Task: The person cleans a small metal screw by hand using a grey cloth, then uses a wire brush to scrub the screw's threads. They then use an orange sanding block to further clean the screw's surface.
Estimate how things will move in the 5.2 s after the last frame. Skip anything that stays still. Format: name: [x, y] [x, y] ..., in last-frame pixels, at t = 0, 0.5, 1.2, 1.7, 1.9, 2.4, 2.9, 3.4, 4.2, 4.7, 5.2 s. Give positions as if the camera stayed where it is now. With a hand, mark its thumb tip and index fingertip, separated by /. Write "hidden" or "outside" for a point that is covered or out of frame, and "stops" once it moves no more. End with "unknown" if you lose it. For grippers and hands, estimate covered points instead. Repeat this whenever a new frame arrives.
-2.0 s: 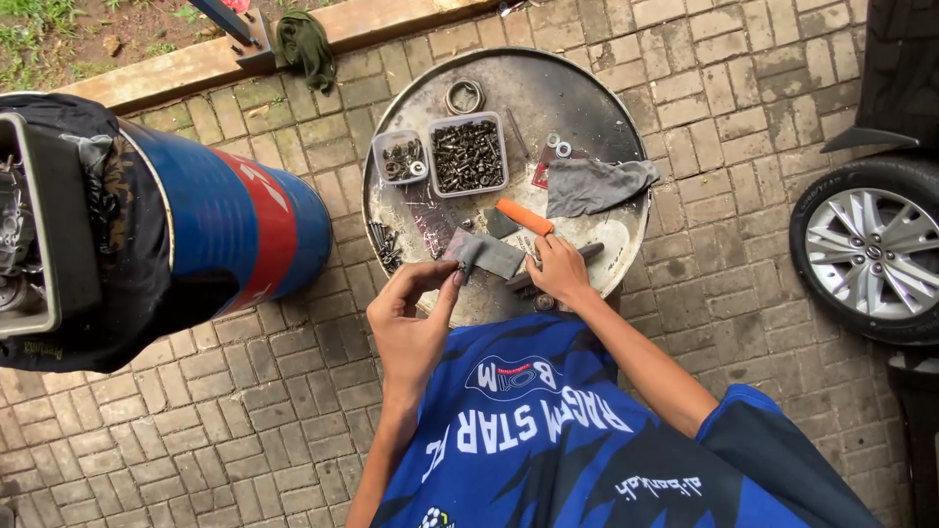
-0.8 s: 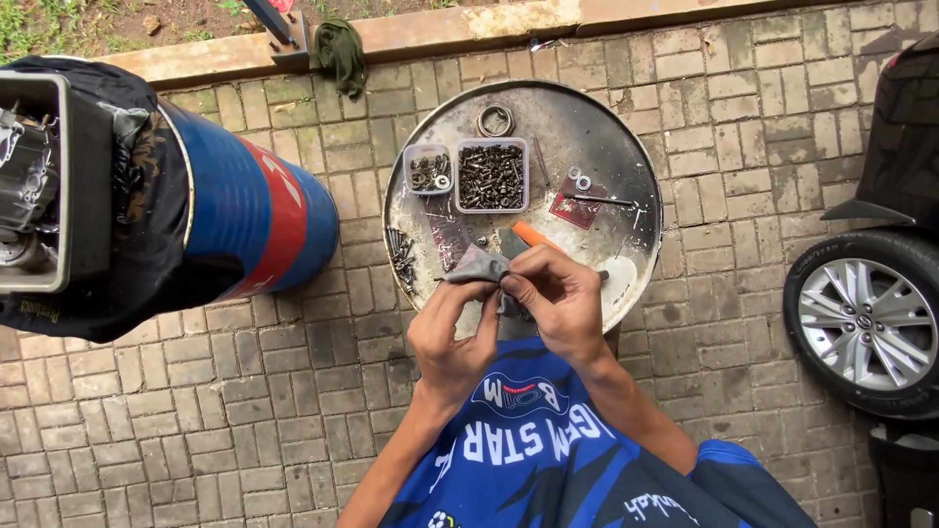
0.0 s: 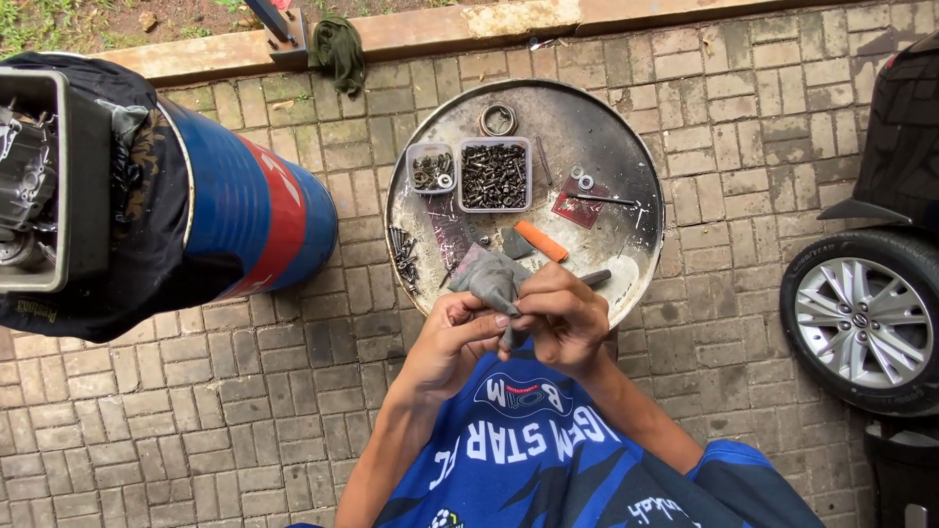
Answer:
grey cloth: [499, 285] [496, 267] [507, 290] [499, 280] [503, 285] [497, 270] [499, 266] [487, 271] [487, 269] [503, 273] [492, 261]
small metal screw: [512, 318] [508, 276] hidden hidden hidden [502, 292] [504, 292] hidden hidden hidden hidden
left hand: [506, 318]/[511, 309] [500, 284]/[499, 280] [492, 283]/[498, 283] [492, 277]/[498, 276] [492, 280]/[496, 279] [504, 293]/[504, 296] [504, 297]/[502, 294] [488, 279]/[491, 283] [474, 267]/[482, 277] [477, 272]/[482, 275] [487, 276]/[494, 282]
right hand: [509, 314]/[513, 310] [515, 267]/[509, 271] [498, 266]/[498, 278] [500, 255]/[505, 274] [499, 255]/[502, 275] [507, 283]/[505, 282] [521, 282]/[518, 285] [499, 268]/[500, 274] [495, 262]/[494, 260] [519, 280]/[519, 276] [502, 277]/[506, 275]

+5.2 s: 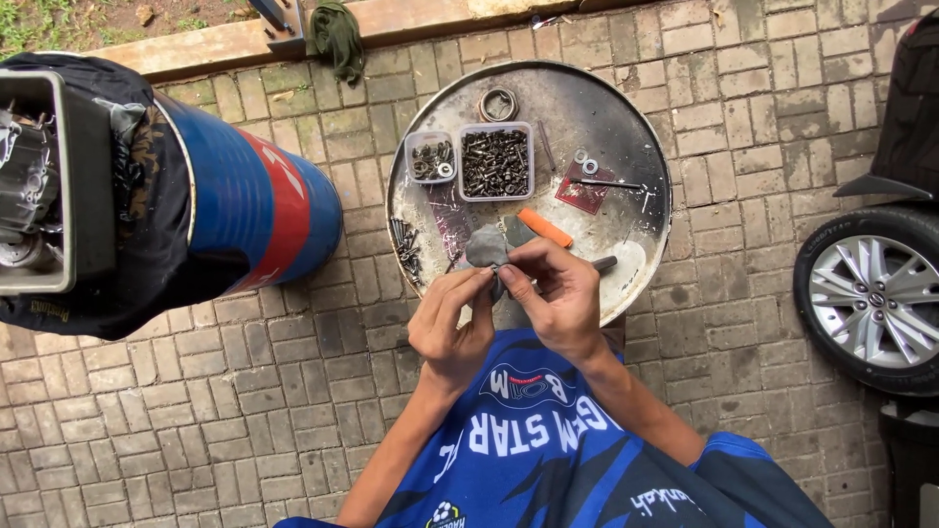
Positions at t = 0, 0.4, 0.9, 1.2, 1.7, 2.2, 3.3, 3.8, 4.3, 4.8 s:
grey cloth: [490, 254] [492, 258] [590, 237] [533, 256] [516, 271] [506, 268] [518, 256] [519, 268] [538, 287] [566, 185]
small metal screw: hidden [492, 277] [508, 293] [521, 280] [522, 314] [517, 299] [516, 281] [523, 295] [541, 301] [492, 277]
left hand: [486, 269]/[492, 275] [490, 281]/[492, 280] [509, 287]/[509, 289] [517, 279]/[519, 281] [520, 311]/[517, 308] [510, 295]/[510, 296] [515, 287]/[511, 282] [521, 301]/[520, 300] [539, 304]/[539, 302] [494, 283]/[489, 277]
right hand: [502, 270]/[506, 268] [493, 269]/[497, 264] [614, 242]/[605, 251] [552, 287]/[551, 281] [521, 314]/[532, 303] [520, 298]/[526, 297] [549, 274]/[536, 276] [525, 294]/[528, 293] [554, 293]/[552, 292] [573, 212]/[579, 193]

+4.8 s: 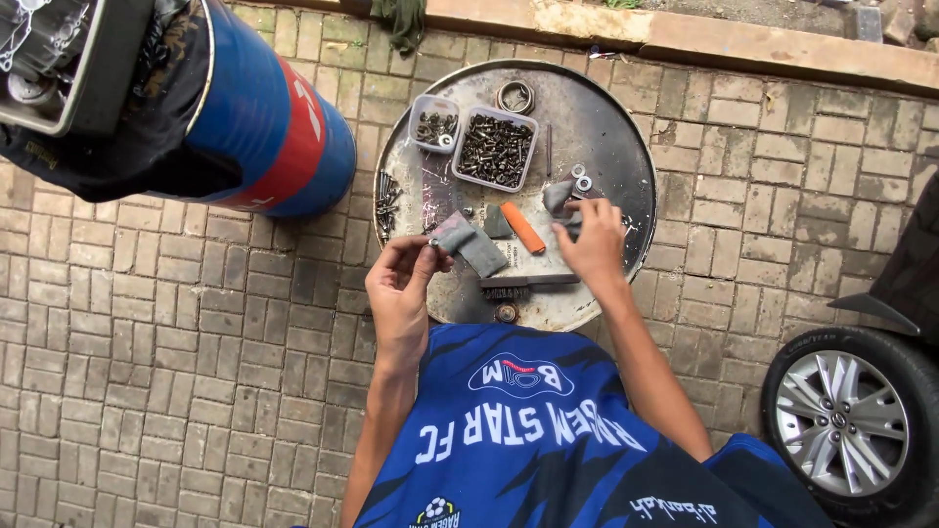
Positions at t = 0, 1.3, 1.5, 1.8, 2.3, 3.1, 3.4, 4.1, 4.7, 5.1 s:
grey cloth: [559, 198] [565, 221] [565, 221] [565, 221] [565, 221] [565, 221] [565, 221] [543, 219] [512, 245] [517, 264]
small metal screw: [434, 243] [385, 228] hidden hidden hidden hidden hidden hidden hidden hidden
small metal screw: [468, 213] [468, 213] [468, 213] [468, 213] [468, 213] [468, 213] [468, 213] [482, 213] [508, 235] [513, 243]
folded grey and yellow sandpaper: [452, 232] [452, 232] [452, 232] [452, 232] [448, 236] [430, 217] [435, 211] [435, 202] stops
left hand: [434, 248]/[432, 243] [399, 226]/[392, 216] [441, 219]/[440, 209] [459, 206]/[454, 189] [435, 233]/[429, 223] [396, 223]/[382, 213] [431, 214]/[427, 205] [477, 215]/[478, 206] [510, 235]/[509, 235] [517, 248]/[514, 242]
right hand: [557, 225]/[569, 209] [483, 269]/[486, 237] [483, 269]/[487, 236] [483, 270]/[486, 237] [484, 270]/[488, 239] [484, 271]/[487, 241] [482, 271]/[486, 241] [550, 231]/[555, 226] [509, 229]/[515, 224] [522, 236]/[520, 235]

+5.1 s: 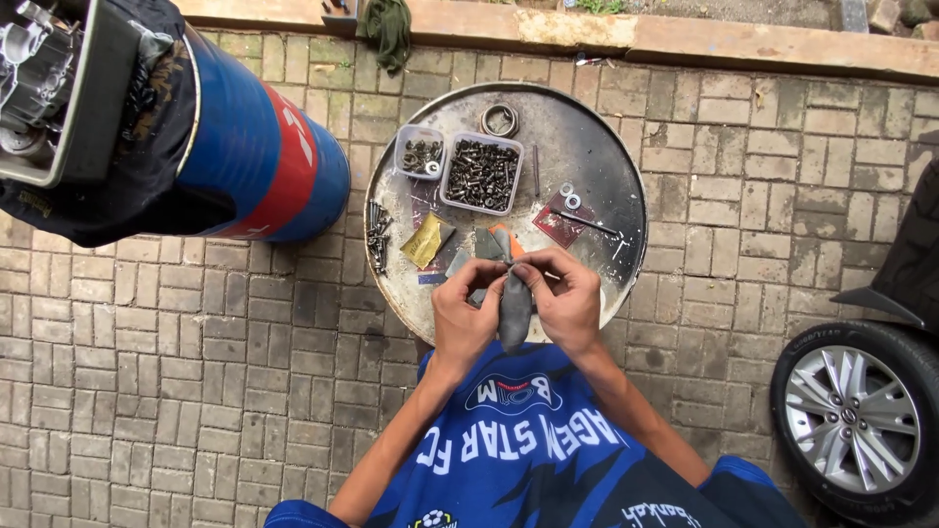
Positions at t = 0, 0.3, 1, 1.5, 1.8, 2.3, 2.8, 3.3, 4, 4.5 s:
grey cloth: [512, 296] [509, 295] [537, 342] [525, 292] [540, 292] [556, 293] [552, 254] stops
small metal screw: [508, 270] [504, 290] [522, 338] [530, 314] [528, 312] [509, 296] [497, 309] [494, 306] [533, 330] [534, 319]
dark-handled wire brush: [515, 317] [515, 317] [515, 317] [515, 317] [515, 317] [515, 317] [515, 317] [547, 314] hidden hidden
left hand: [512, 276]/[509, 269] [502, 295]/[506, 301] [524, 328]/[516, 362] [528, 313]/[528, 338] [518, 299]/[531, 314] [513, 293]/[527, 305] [501, 308]/[523, 319] [499, 312]/[518, 318] [516, 343]/[534, 325] [507, 338]/[539, 316]
right hand: [516, 263]/[515, 262] [512, 288]/[508, 282] [540, 333]/[535, 342] [541, 320]/[537, 305] [540, 316]/[539, 308] [592, 265]/[583, 258] [516, 325]/[510, 286] [528, 307]/[532, 288] [577, 395]/[568, 376] [562, 391]/[557, 376]

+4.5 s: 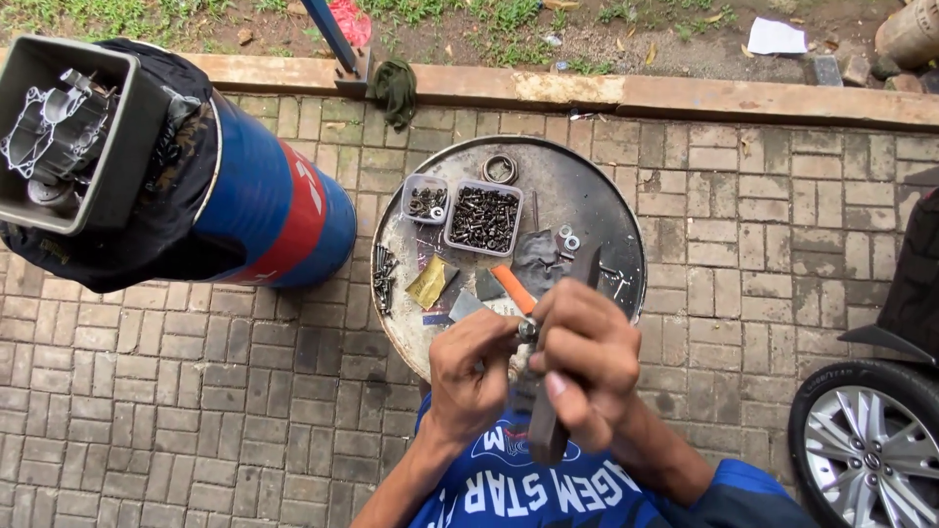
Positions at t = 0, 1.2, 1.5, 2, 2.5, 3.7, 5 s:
small metal screw: [527, 331] [525, 348] [525, 344] [526, 359] hidden [536, 369] [518, 340]
dark-handled wire brush: [562, 359] [566, 334] [568, 350] [598, 299] [564, 311] [565, 286] [597, 307]
left hand: [502, 349]/[531, 327] [498, 362]/[525, 349] [499, 354]/[526, 340] [498, 369]/[526, 358] [509, 329]/[535, 355] [532, 366]/[529, 393] [512, 340]/[526, 364]
right hand: [548, 389]/[545, 379] [554, 386]/[575, 363] [564, 392]/[571, 368] [567, 311]/[574, 303] [536, 348]/[545, 350] [537, 332]/[563, 329] [582, 314]/[575, 319]

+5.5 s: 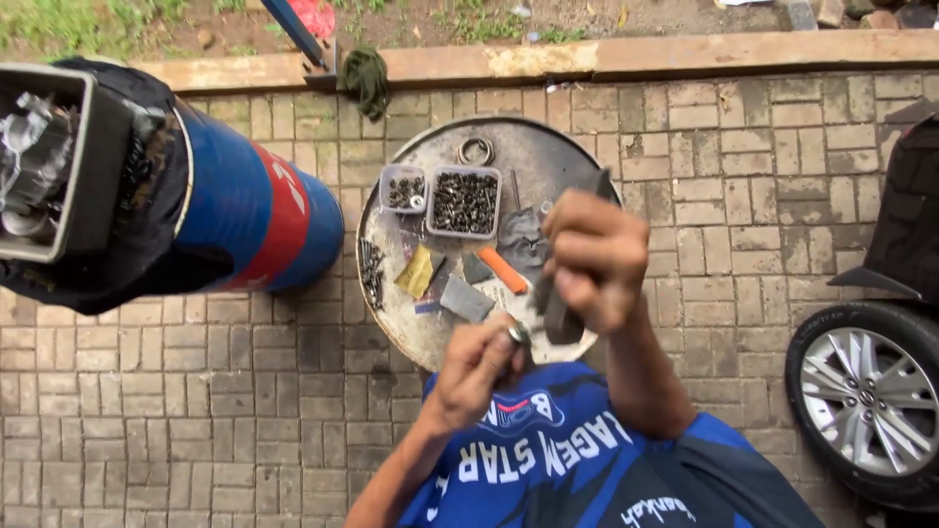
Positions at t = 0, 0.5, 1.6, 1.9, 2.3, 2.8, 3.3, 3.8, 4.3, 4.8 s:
grey cloth: [522, 239] [522, 239] [529, 244] [501, 306] [509, 330] [510, 335] [498, 330] [506, 334] [510, 356] [514, 335]
small metal screw: [516, 334] [512, 339] [456, 292] hidden hidden hidden hidden hidden [500, 342] hidden
dark-handled wire brush: [577, 264] [555, 305] [533, 342] [533, 342] [533, 342] hidden hidden hidden hidden hidden
left hand: [506, 332]/[521, 370] [506, 335]/[515, 374] [454, 294]/[460, 295] [491, 305]/[501, 311] [498, 310]/[503, 329] [503, 315]/[519, 321] [501, 304]/[508, 317] [499, 312]/[504, 317] [497, 340]/[509, 354] [489, 319]/[511, 325]
right hand: [555, 270]/[553, 275] [547, 316]/[535, 324] [544, 253]/[553, 255] [510, 301]/[499, 304] [508, 304]/[518, 314] [517, 312]/[510, 310] [508, 300]/[505, 307] [516, 309]/[520, 310] [511, 336]/[511, 333] [514, 325]/[527, 334]

